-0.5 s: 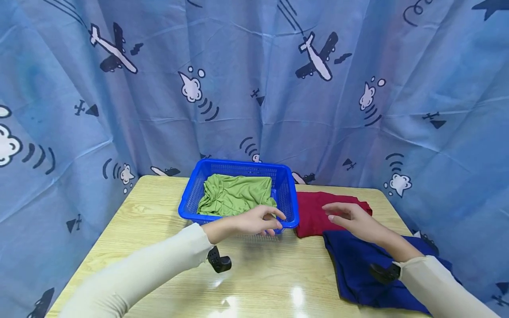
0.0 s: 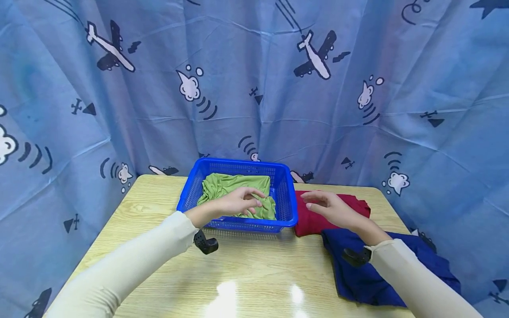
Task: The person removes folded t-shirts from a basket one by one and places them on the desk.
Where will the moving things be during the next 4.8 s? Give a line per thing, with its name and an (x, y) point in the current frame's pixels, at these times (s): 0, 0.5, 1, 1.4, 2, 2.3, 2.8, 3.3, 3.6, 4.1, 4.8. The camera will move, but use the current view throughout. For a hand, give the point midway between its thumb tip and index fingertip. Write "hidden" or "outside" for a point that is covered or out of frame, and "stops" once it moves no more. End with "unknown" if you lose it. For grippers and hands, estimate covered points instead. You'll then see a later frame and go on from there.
left hand: (270, 200) (249, 192) (230, 189) (229, 186) (230, 190) (230, 200) (232, 205) (227, 195) (229, 191) (226, 186) (223, 179)
right hand: (312, 200) (291, 193) (273, 190) (272, 190) (266, 195) (262, 197) (261, 204) (266, 195) (269, 194) (269, 195) (274, 185)

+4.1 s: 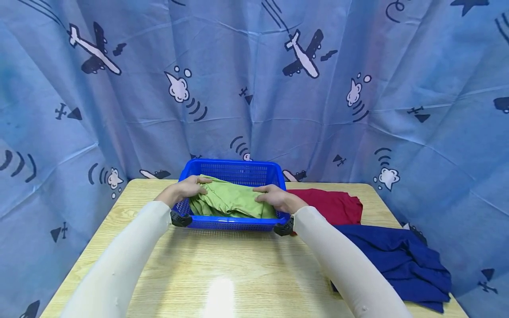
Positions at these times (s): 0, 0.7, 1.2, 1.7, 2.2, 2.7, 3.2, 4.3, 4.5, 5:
green folded t-shirt: (232, 199) (233, 194) (233, 190) (236, 186) (242, 181) (255, 183) (272, 187) (308, 201) (316, 204) (330, 220)
left hand: (219, 187) (215, 181) (214, 176) (214, 170) (218, 165) (228, 167) (242, 171) (274, 185) (281, 188) (293, 204)
right hand: (262, 195) (266, 184) (268, 178) (272, 172) (279, 163) (292, 164) (310, 168) (347, 180) (355, 184) (369, 198)

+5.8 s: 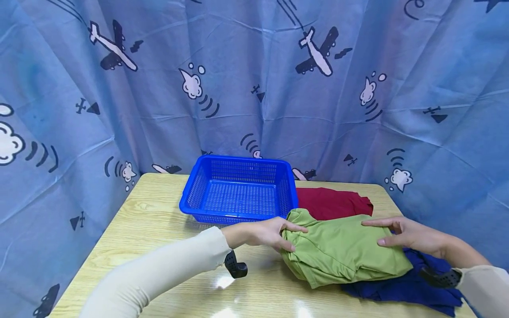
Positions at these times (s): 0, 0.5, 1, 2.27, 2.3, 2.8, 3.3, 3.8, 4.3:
green folded t-shirt: (344, 250) (334, 255) (322, 259) (316, 260) stops
left hand: (310, 240) (296, 245) (284, 249) (279, 246) stops
right hand: (378, 231) (367, 238) (355, 245) (352, 251) (352, 251) (353, 251) (355, 248) (361, 238) unknown

